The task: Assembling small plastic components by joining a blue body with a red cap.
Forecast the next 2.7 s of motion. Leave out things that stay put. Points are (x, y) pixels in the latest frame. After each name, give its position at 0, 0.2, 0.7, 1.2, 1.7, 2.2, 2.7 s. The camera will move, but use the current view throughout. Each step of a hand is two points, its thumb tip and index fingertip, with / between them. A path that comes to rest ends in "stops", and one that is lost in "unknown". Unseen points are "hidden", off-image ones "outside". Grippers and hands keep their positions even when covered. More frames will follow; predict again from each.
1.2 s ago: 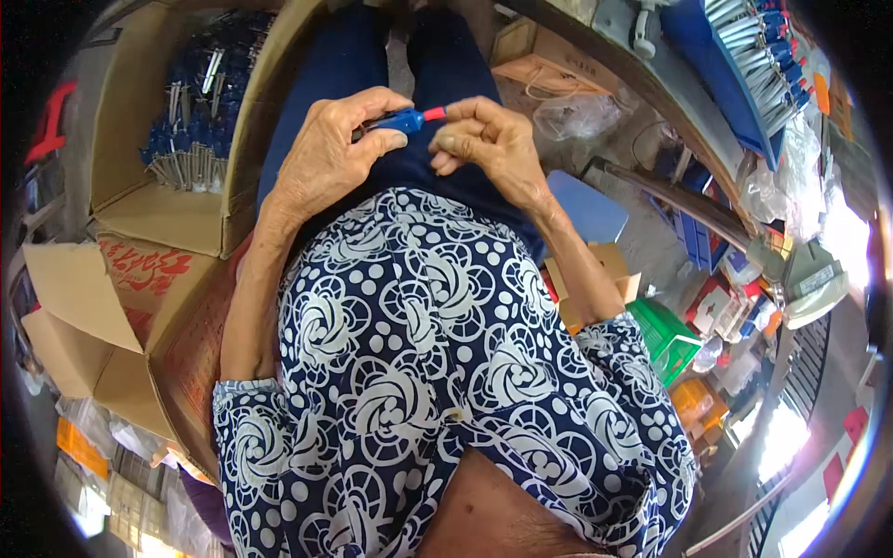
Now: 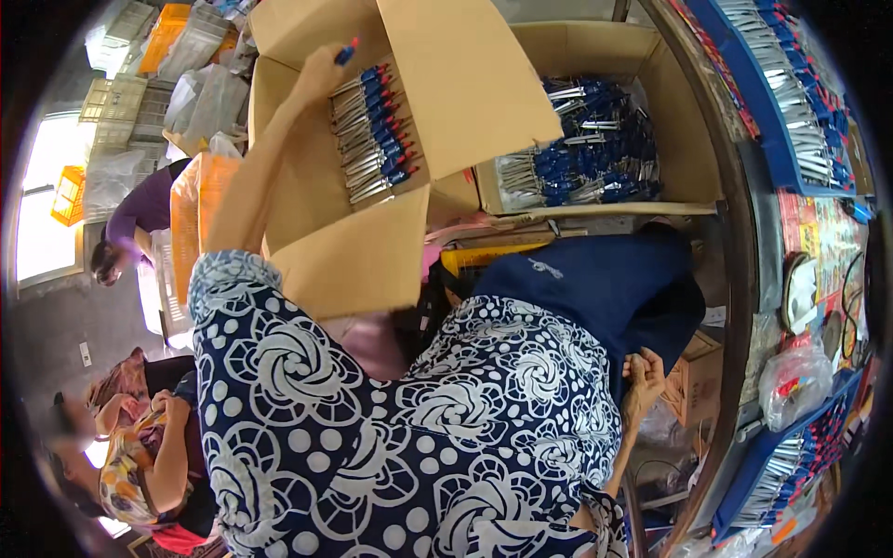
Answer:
blue-bodied metal tool with red cap: (343, 56) (359, 71) (362, 73) (373, 78) hidden hidden hidden
left hand: (343, 63)/(346, 53) (349, 81)/(356, 65) (353, 90)/(357, 75) (357, 90)/(361, 76) outside (629, 110)/(629, 106) (594, 130)/(595, 126)

